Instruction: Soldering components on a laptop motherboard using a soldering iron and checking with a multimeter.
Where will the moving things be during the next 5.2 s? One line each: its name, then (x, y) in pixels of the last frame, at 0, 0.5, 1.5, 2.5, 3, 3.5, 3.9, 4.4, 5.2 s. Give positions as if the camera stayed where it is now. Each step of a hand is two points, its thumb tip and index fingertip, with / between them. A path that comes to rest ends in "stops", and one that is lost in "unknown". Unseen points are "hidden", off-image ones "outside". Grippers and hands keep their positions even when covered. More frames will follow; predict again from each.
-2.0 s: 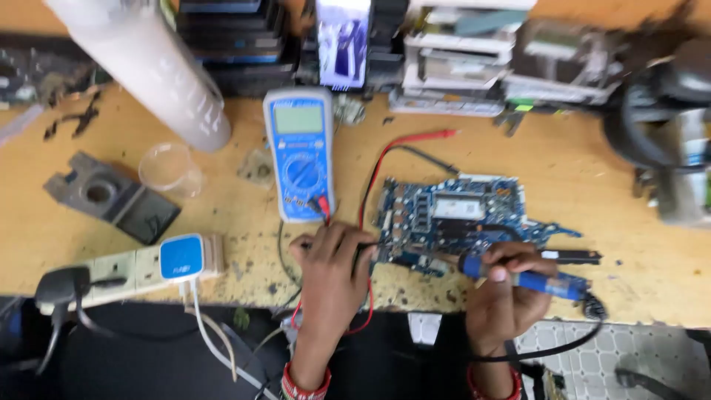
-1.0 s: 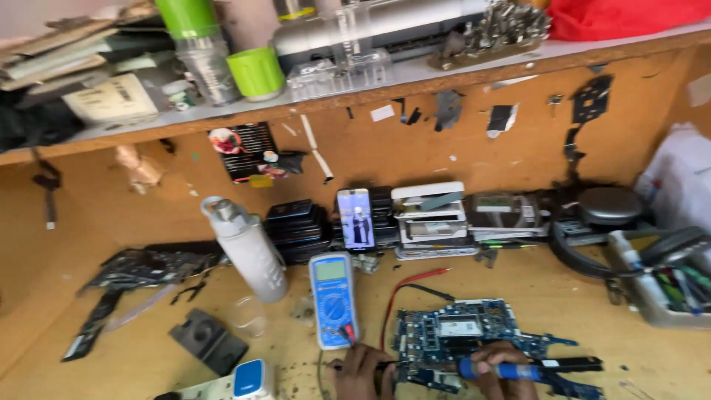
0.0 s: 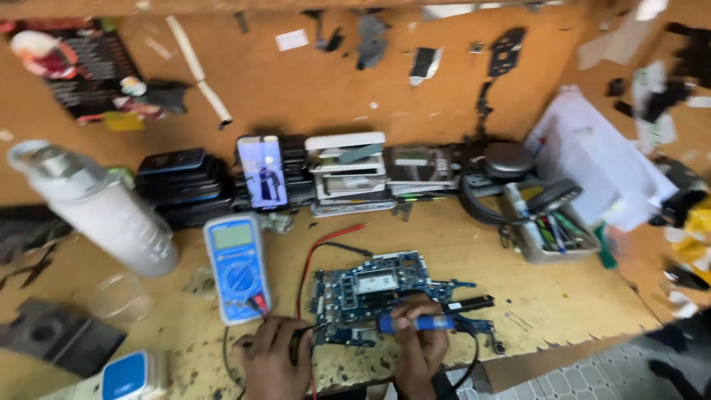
blue soldering iron: (402, 323) (396, 325) (394, 332) (392, 332) (390, 332) (389, 334) (388, 336) (388, 337) (387, 344)
black tweezers: (298, 331) (285, 334) (282, 337) (284, 339) stops
left hand: (307, 334)/(307, 328) (295, 331)/(293, 334) (290, 331)/(291, 336) (295, 334)/(295, 335) (297, 334)/(296, 334) (300, 336)/(296, 337) (300, 336)/(293, 338) stops
right hand: (404, 313)/(407, 319) (393, 318)/(401, 320) (393, 324)/(403, 326) (392, 325)/(402, 326) (390, 325)/(401, 325) (388, 329)/(400, 329) (386, 329)/(398, 328) (385, 329)/(398, 330) (384, 337)/(397, 337)

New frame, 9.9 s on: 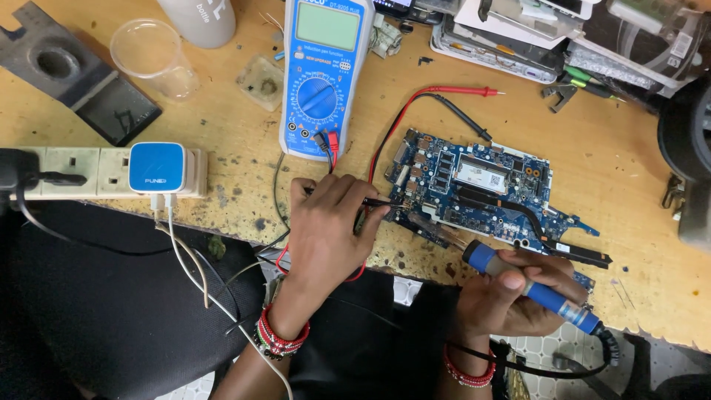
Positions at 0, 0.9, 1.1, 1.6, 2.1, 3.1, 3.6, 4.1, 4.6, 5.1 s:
right hand: (515, 278)/(533, 277) (513, 275)/(533, 276) (511, 275)/(531, 276) (513, 275)/(531, 278) (515, 276)/(532, 272) (513, 259)/(527, 274) (513, 253)/(525, 273) (513, 261)/(526, 272) (528, 276)/(532, 278) (524, 273)/(528, 277)

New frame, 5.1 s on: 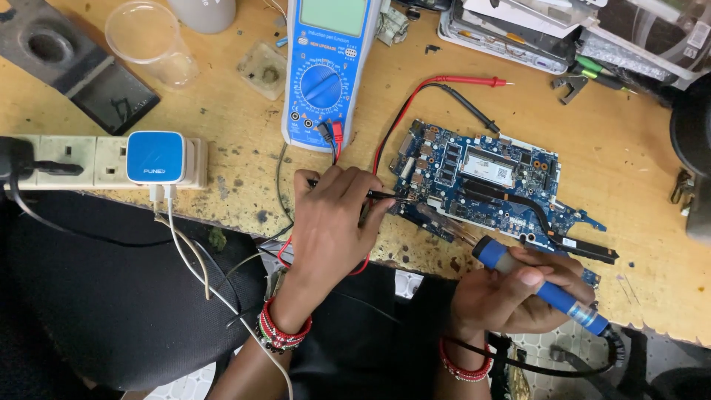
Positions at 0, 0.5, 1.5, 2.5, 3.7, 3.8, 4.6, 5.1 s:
right hand: (536, 272)/(539, 275) (534, 269)/(537, 273) (527, 257)/(534, 268) stops

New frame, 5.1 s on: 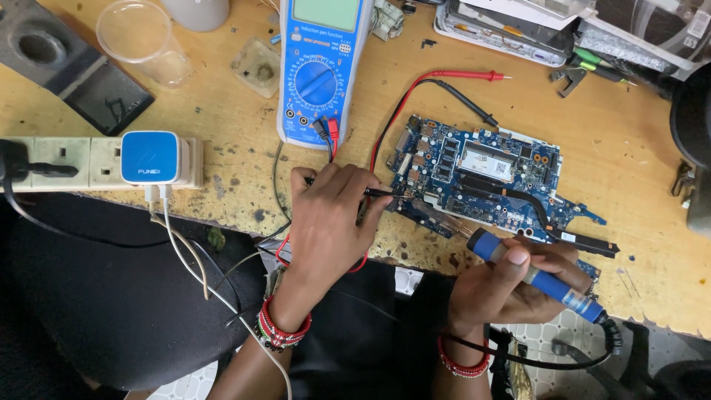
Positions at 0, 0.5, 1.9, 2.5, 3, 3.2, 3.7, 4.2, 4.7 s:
right hand: (523, 249)/(536, 264) (523, 248)/(534, 265) (541, 261)/(543, 270) (546, 269)/(547, 274) (539, 262)/(543, 265) (534, 261)/(538, 264) (528, 254)/(535, 261) (534, 258)/(539, 261) (539, 262)/(541, 265)

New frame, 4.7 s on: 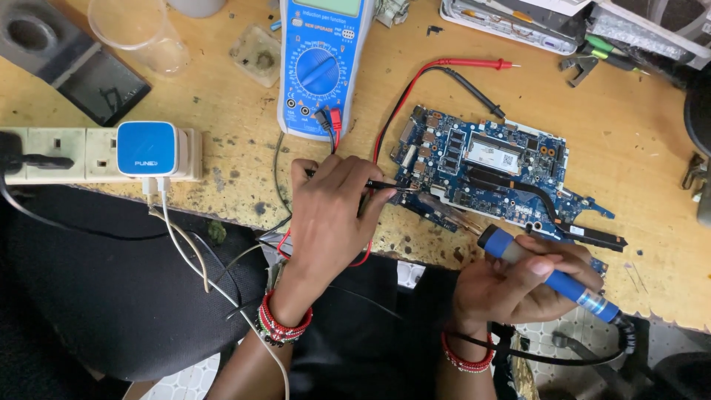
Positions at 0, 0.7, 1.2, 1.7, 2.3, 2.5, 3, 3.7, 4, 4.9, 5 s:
right hand: (549, 260)/(550, 263) (555, 254)/(551, 260) (552, 254)/(552, 257) (545, 247)/(547, 262) (551, 258)/(552, 260) (546, 256)/(551, 262) (534, 259)/(548, 273) (535, 257)/(546, 271) (536, 257)/(547, 271) (546, 262)/(557, 270) (547, 264)/(553, 268)

